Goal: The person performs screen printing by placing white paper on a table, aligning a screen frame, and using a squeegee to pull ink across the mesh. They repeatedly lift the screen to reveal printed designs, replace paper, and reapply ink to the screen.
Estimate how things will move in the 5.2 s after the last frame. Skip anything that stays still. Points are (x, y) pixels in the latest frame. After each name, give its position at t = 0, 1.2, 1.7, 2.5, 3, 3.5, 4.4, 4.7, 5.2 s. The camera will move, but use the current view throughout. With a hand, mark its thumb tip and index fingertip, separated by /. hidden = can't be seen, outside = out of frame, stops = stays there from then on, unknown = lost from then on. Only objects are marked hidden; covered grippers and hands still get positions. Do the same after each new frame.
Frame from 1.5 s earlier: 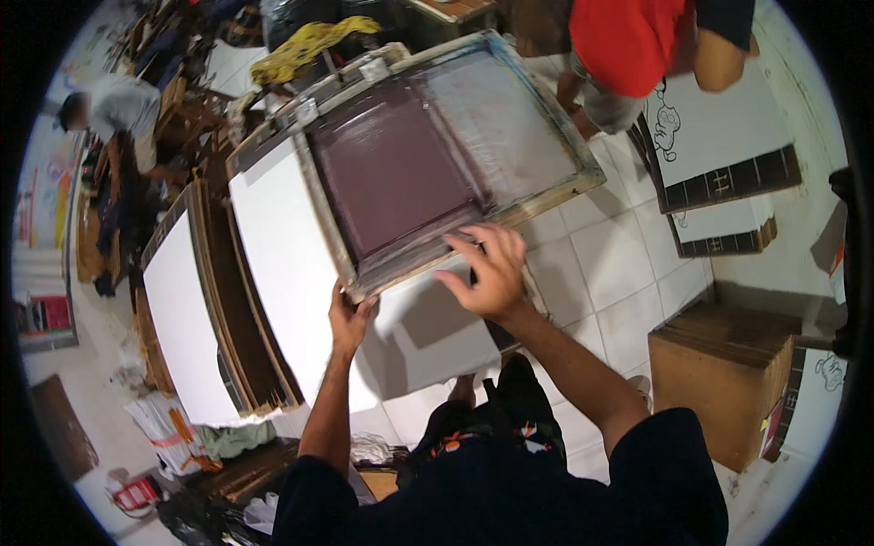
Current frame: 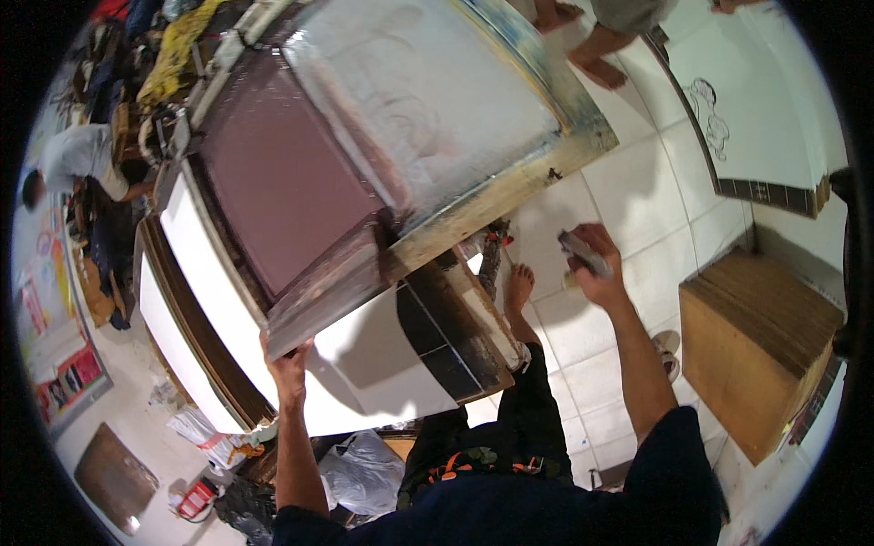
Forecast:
wooden screen printing frame: (376, 143) (346, 124) (347, 126) (374, 154) (381, 161) (347, 144) (330, 147) stops
ink-stained squeegee: (328, 293) (328, 293) (328, 293) (328, 293) (328, 293) (328, 293) (233, 101) (244, 92) (327, 215)
small spray bottle with purple cap: (584, 255) (465, 153) (410, 273) (556, 239) hidden hidden hidden hidden hidden
left hand: (310, 340)/(279, 320) (327, 320)/(291, 302) (329, 319)/(289, 301) (306, 339)/(271, 318) (307, 347)/(270, 326) (323, 340)/(281, 319) (351, 328)/(294, 315) (354, 330)/(296, 316) (341, 320)/(279, 311)
right hand: (567, 254)/(565, 234) (405, 140)/(430, 168) (354, 279)/(384, 273) (543, 240)/(546, 226) (466, 245)/(459, 230) (548, 250)/(558, 237) (246, 102)/(230, 105) (250, 94)/(239, 88) (344, 229)/(323, 201)

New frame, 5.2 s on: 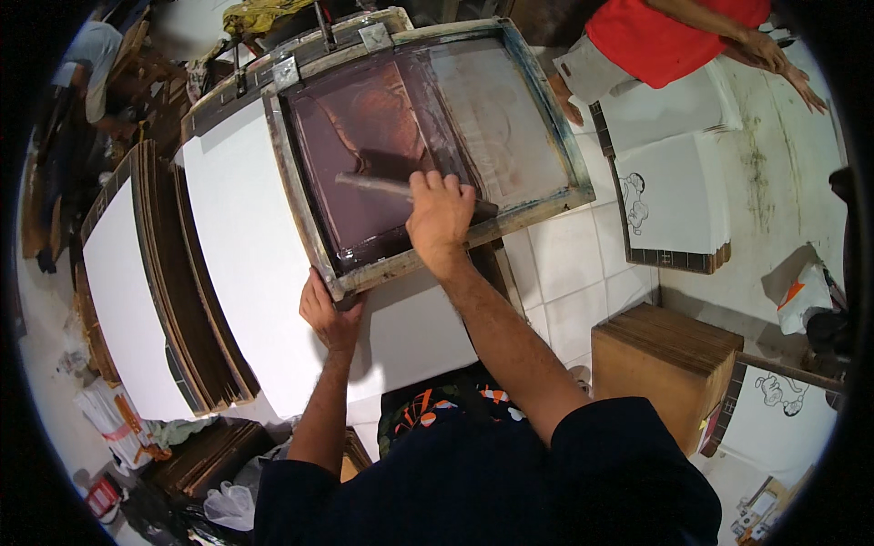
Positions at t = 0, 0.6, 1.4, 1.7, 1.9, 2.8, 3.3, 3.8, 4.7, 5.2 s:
wooden screen printing frame: (426, 150) (422, 144) (417, 146) (417, 146) (417, 146) (417, 146) (423, 145) (415, 140) outside outside
ink-stained squeegee: (414, 194) (403, 209) (370, 119) (357, 79) (352, 74) (372, 131) (413, 240) (407, 247) hidden hidden
board with white sheet: (134, 293) (134, 293) (134, 293) (134, 293) (134, 293) (134, 293) (134, 293) (134, 293) (135, 300) (160, 325)
left hand: (366, 291)/(312, 269) (376, 288)/(320, 265) (382, 301)/(327, 278) (381, 302)/(327, 280) (380, 303)/(326, 279) (378, 300)/(325, 274) (370, 288)/(317, 262) (359, 289)/(288, 262) (214, 391)/(199, 380) (251, 386)/(231, 362)
right hand: (417, 209)/(416, 183) (403, 220)/(403, 199) (378, 123)/(369, 108) (364, 87)/(350, 75) (356, 79)/(344, 67) (382, 139)/(369, 122) (428, 245)/(410, 228) (402, 256)/(404, 229) unknown

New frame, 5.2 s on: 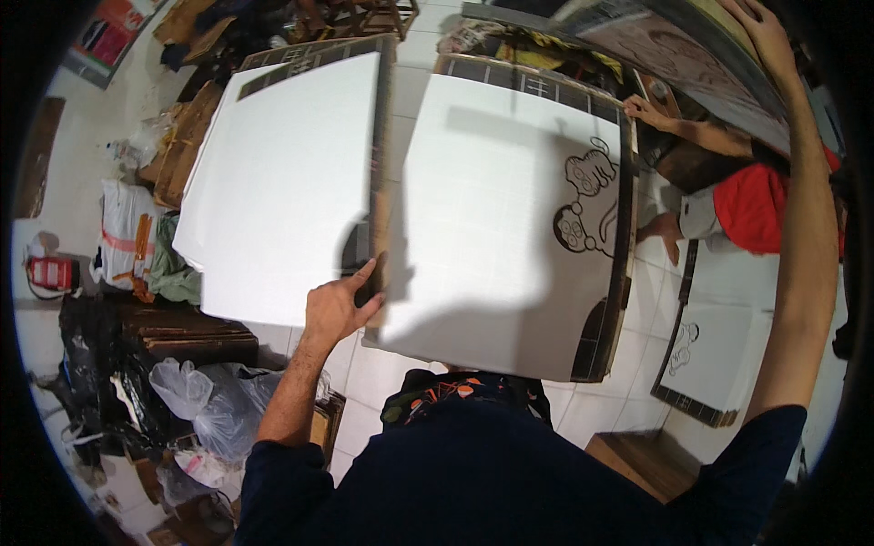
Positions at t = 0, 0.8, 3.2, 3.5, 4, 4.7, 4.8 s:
wooden screen printing frame: (669, 55) (674, 49) (646, 172) (608, 206) stops
ink-stained squeegee: hidden hidden (654, 208) (579, 255) (579, 257) (588, 154) (588, 164)
board with white sheet: (294, 184) (320, 233) (501, 226) stops
left hand: (352, 295)/(347, 263) (208, 337)/(218, 354) (521, 202)/(558, 201) (502, 261)/(502, 280) (524, 294)/(497, 241) (517, 306)/(494, 250) (517, 307)/(494, 250)
right hand: outside/(733, 4) outside/(729, 4) (630, 196)/(663, 174) (564, 256)/(578, 244) (573, 257)/(579, 244) (584, 154)/(585, 144) (586, 164)/(586, 153)

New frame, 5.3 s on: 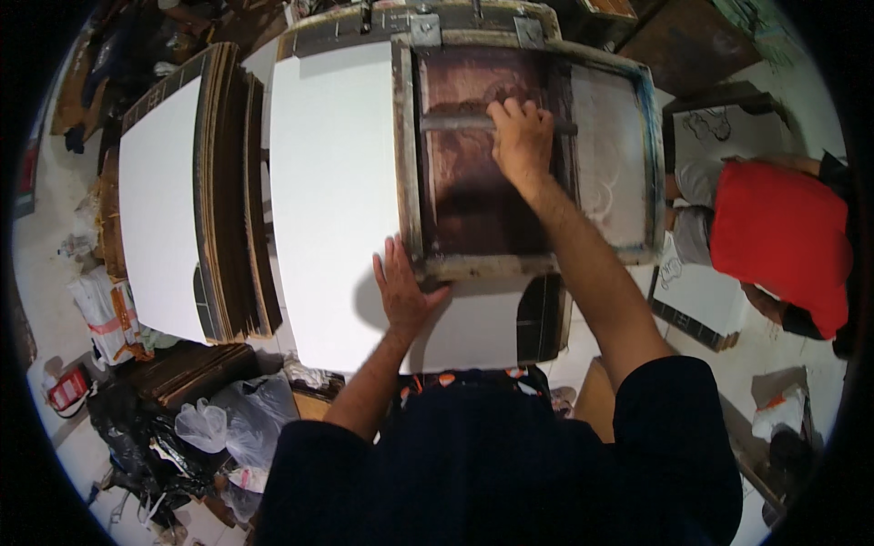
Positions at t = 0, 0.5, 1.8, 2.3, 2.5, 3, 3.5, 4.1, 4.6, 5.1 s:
wooden screen printing frame: (533, 157) (533, 157) (535, 155) (537, 154) (539, 155) (633, 47) outside outside outside outside
ink-stained squeegee: (497, 126) (500, 249) (501, 93) (505, 152) (506, 264) (588, 9) hidden hidden hidden hidden
board with white sheet: (164, 205) (164, 205) (164, 205) (164, 205) (164, 205) (164, 205) (173, 212) (177, 232) (319, 238) (408, 206)
left hand: (448, 285)/(398, 243) (440, 268)/(400, 232) (428, 286)/(390, 244) (430, 283)/(393, 241) (435, 278)/(394, 234) (316, 208)/(241, 142) (234, 317)/(221, 303) (243, 306)/(233, 268) (254, 367)/(266, 374) (297, 305)/(285, 311)
right hand: (498, 133)/(492, 114) (508, 255)/(499, 242) (497, 98)/(491, 80) (505, 158)/(499, 141) (508, 270)/(503, 248) (570, 69)/(687, 17) unknown

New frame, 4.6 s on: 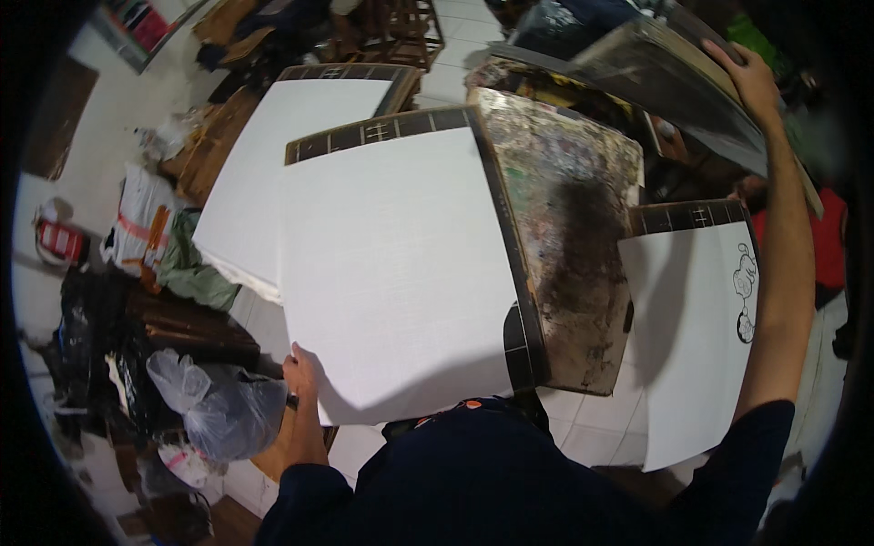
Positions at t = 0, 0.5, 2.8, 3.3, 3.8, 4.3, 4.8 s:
wooden screen printing frame: (683, 96) (689, 95) hidden hidden (701, 129) (628, 241) (621, 236)
board with white sheet: (407, 266) (498, 266) (519, 244) (513, 253) stops
left hand: (296, 341)/(299, 358) (392, 295)/(367, 301) (580, 149)/(563, 125) (591, 166)/(585, 139) (634, 231)/(622, 200) (511, 268)/(535, 275) (532, 314)/(514, 265)

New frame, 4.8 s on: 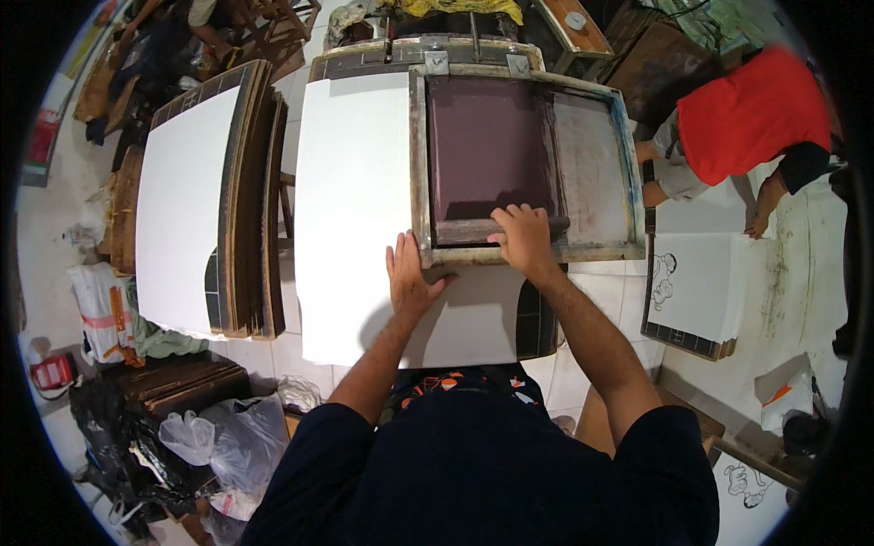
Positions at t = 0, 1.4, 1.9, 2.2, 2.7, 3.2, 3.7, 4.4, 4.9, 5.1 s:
wooden screen printing frame: (527, 164) (527, 164) (528, 169) (530, 168) (523, 159) (527, 156) (550, 101) outside outside outside
ink-stained squeegee: (500, 229) (497, 153) (503, 235) (509, 216) (493, 100) (506, 215) (537, 114) outside outside outside
board with white sheet: (187, 207) (187, 207) (187, 207) (187, 207) (187, 207) (187, 207) (187, 207) (199, 215) (235, 249) (307, 259)
left hand: (451, 276)/(410, 233) (448, 284)/(409, 241) (439, 269)/(406, 230) (436, 270)/(403, 231) (435, 279)/(405, 239) (438, 276)/(404, 237) (447, 183)/(377, 118) (247, 304)/(238, 284) (347, 304)/(331, 275) (253, 356)/(235, 369)
right hand: (492, 235)/(496, 223) (499, 158)/(492, 141) (507, 242)/(500, 227) (505, 221)/(503, 203) (491, 108)/(488, 92) (510, 226)/(504, 208) (549, 120)/(589, 89) outside outside outside

